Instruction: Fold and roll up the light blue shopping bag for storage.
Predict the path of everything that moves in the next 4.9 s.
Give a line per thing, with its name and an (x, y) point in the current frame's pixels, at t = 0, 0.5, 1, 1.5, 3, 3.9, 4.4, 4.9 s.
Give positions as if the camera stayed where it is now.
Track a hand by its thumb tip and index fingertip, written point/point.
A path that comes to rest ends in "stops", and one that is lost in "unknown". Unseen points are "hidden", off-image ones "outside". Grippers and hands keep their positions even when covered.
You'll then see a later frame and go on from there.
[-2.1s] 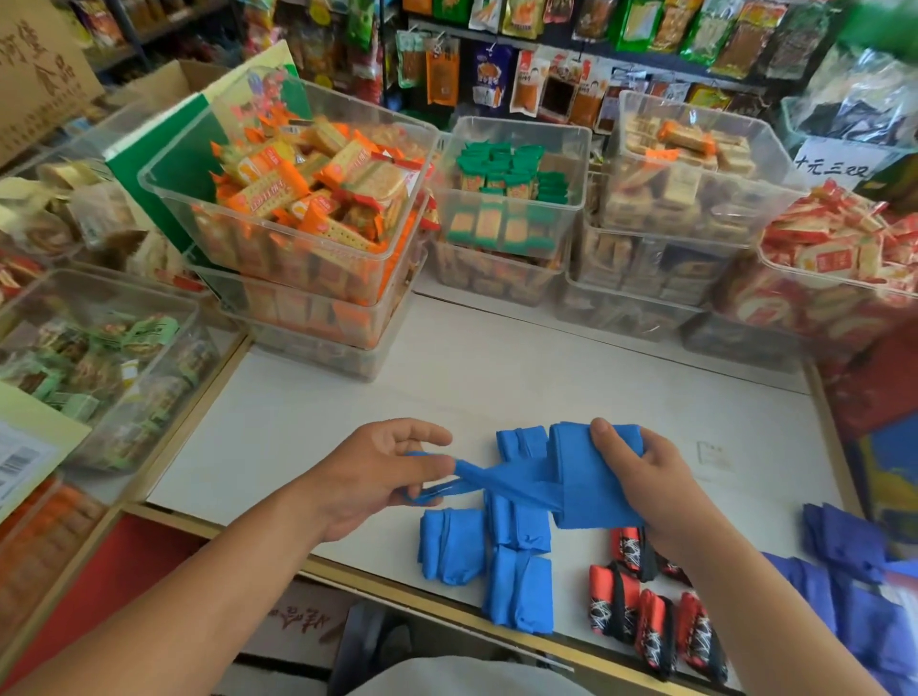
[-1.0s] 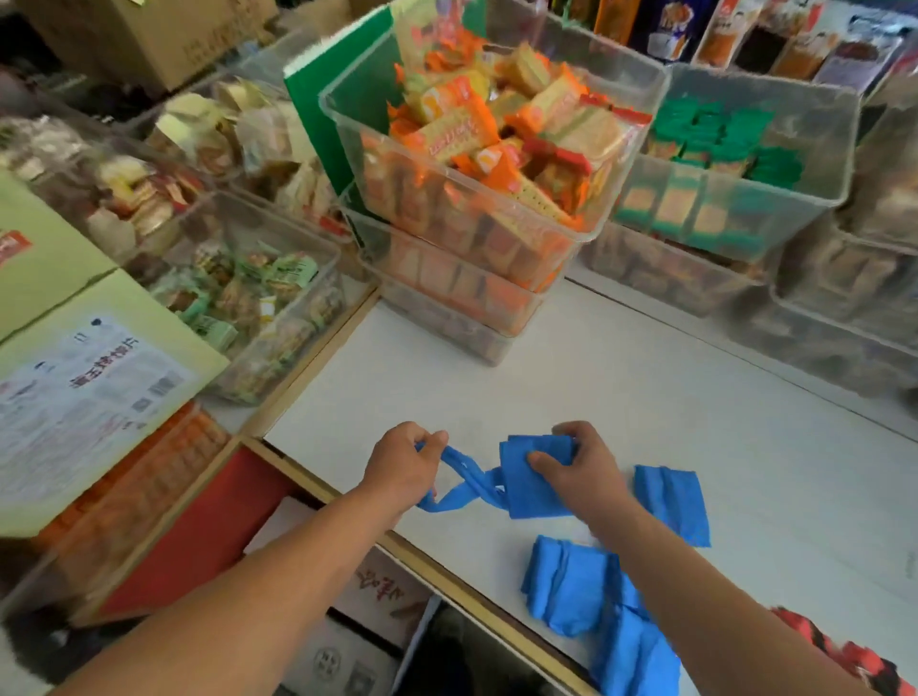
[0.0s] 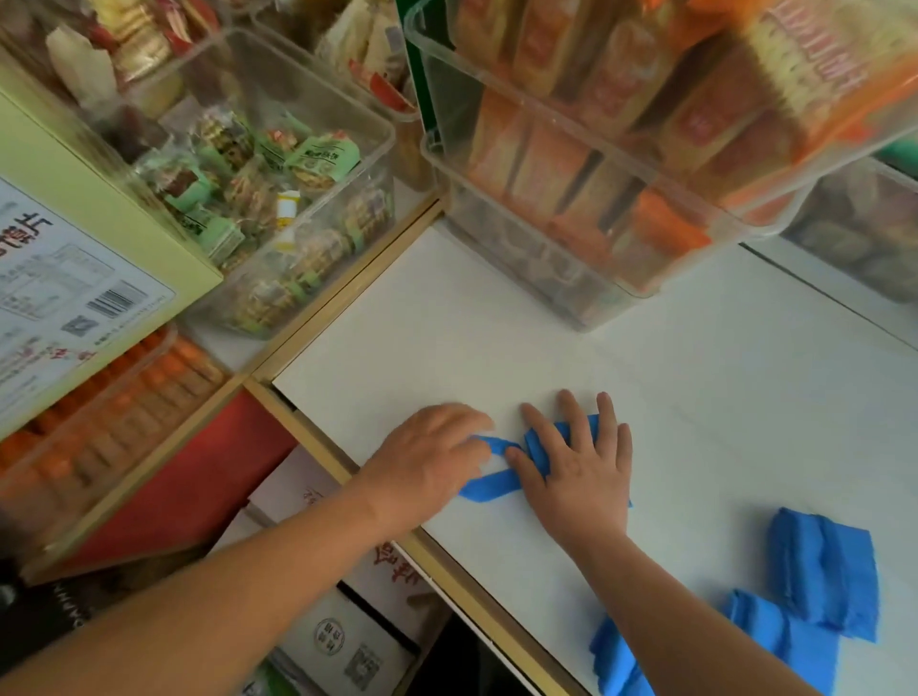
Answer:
light blue shopping bag: (562, 449) (557, 452) (557, 445) (556, 451) (673, 594) outside outside outside
left hand: (478, 468)/(476, 455) (475, 510)/(464, 507) (485, 411)/(465, 432) (477, 439)/(471, 460) (606, 461)/(592, 490) outside outside outside
right hand: (517, 446)/(531, 413) (518, 446)/(529, 409) (498, 454)/(525, 409) (525, 457)/(531, 414) (698, 627)/(664, 579) outside outside outside

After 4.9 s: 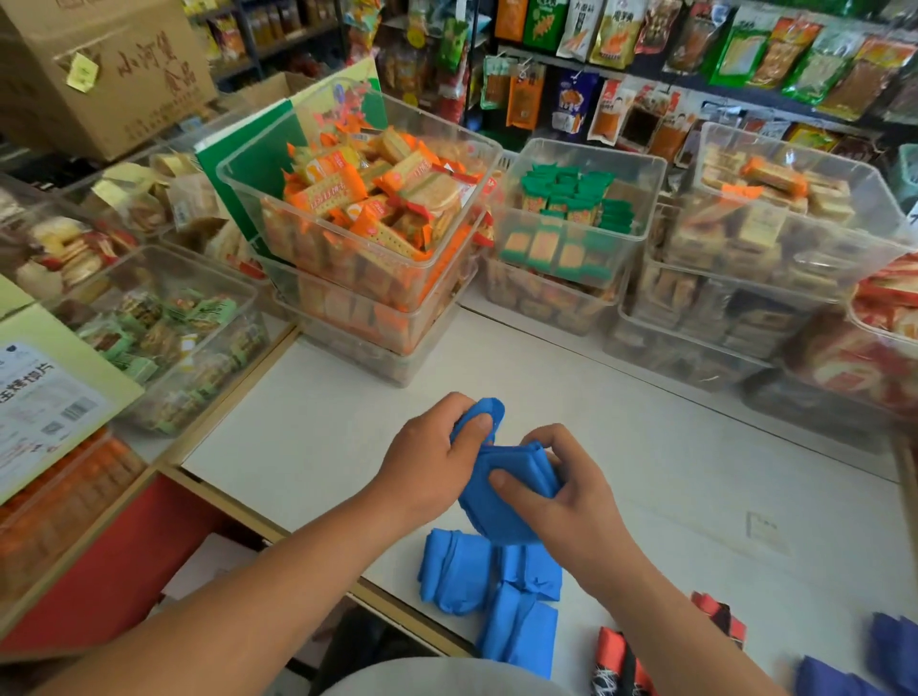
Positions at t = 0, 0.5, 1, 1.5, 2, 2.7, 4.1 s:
light blue shopping bag: (509, 489) (557, 502) (569, 519) (537, 517) (533, 500) (544, 501) (412, 511)
left hand: (481, 415)/(476, 437) (480, 435)/(468, 445) (497, 435)/(480, 437) (521, 450)/(509, 469) (513, 461)/(528, 457) (517, 497)/(509, 488) (422, 466)/(423, 458)
right hand: (499, 474)/(519, 460) (549, 475)/(572, 472) (556, 491)/(582, 492) (526, 535)/(533, 497) (523, 491)/(549, 471) (533, 465)/(542, 459) (427, 463)/(419, 470)

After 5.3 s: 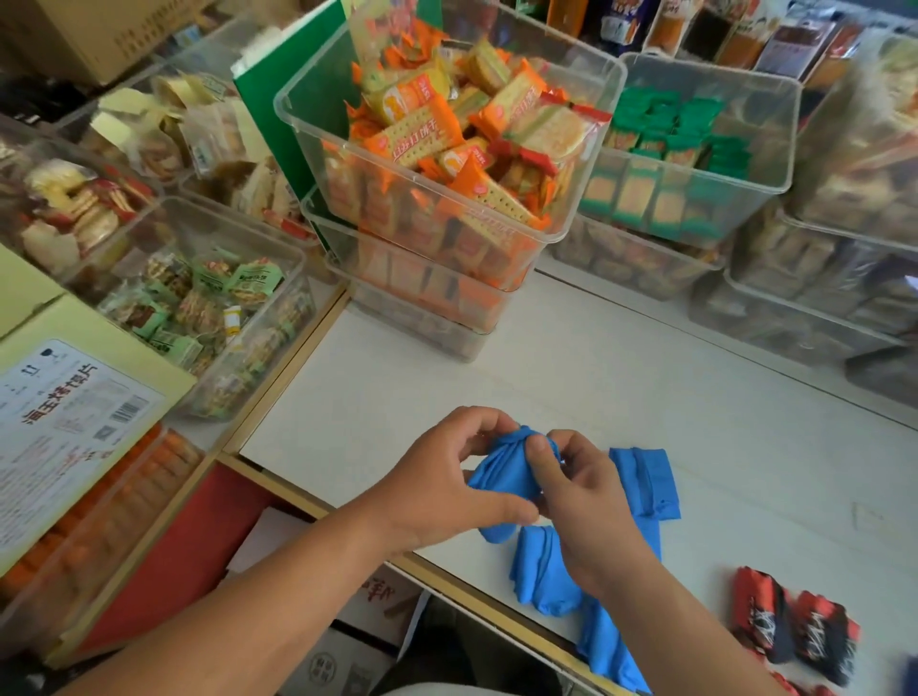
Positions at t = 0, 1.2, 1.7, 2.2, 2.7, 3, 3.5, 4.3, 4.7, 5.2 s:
light blue shopping bag: (506, 481) (508, 464) (513, 473) (498, 478) (487, 526) (467, 541) (493, 549) (515, 548) stops
folded light blue bag bundle: (647, 481) (647, 481) (647, 481) (647, 481) (647, 481) (647, 481) (647, 481) (602, 457) (573, 481) (568, 508)
left hand: (533, 498)/(518, 426) (523, 495)/(513, 411) (521, 497)/(507, 415) (496, 493)/(497, 438) (500, 540)/(491, 504) (472, 543)/(451, 530) (481, 535)/(456, 495) (565, 451)/(580, 436) (563, 497)/(560, 467) (552, 552)/(542, 487)
right hand: (531, 438)/(527, 456) (538, 442)/(537, 445) (523, 468)/(536, 458) (528, 458)/(514, 460) (510, 485)/(510, 492) (597, 571)/(613, 542) (533, 611)/(551, 565) (618, 601)/(645, 552) (612, 582)/(638, 539) (598, 580)/(626, 532)

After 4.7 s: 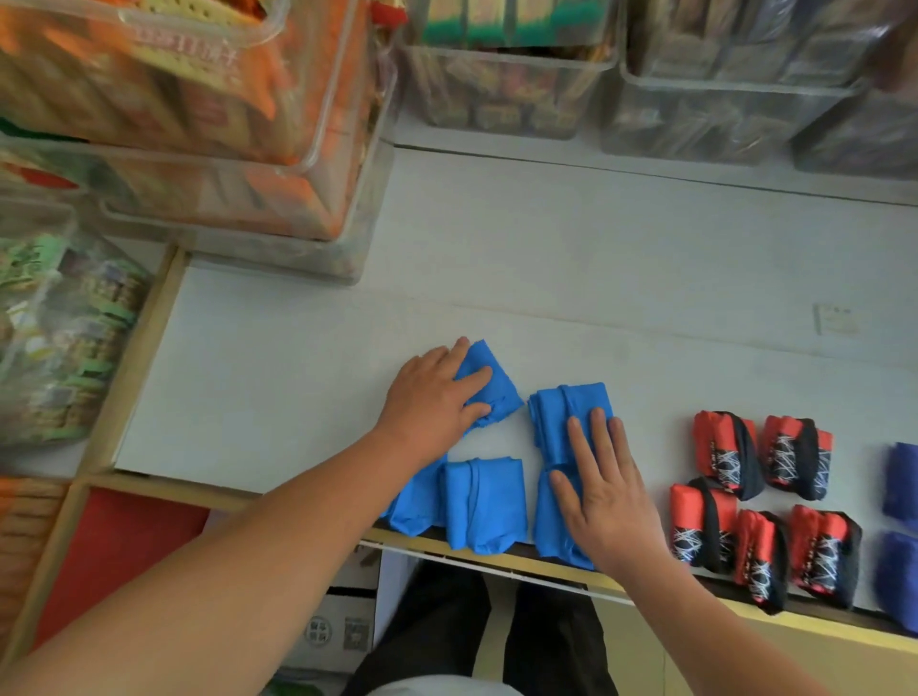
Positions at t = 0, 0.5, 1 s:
folded light blue bag bundle: (486, 382) (465, 418) (465, 418)
left hand: (486, 403)/(481, 370) (474, 469)/(449, 400) (471, 500)/(455, 432)
right hand: (559, 475)/(579, 421) (538, 480)/(561, 419) (521, 496)/(549, 435)

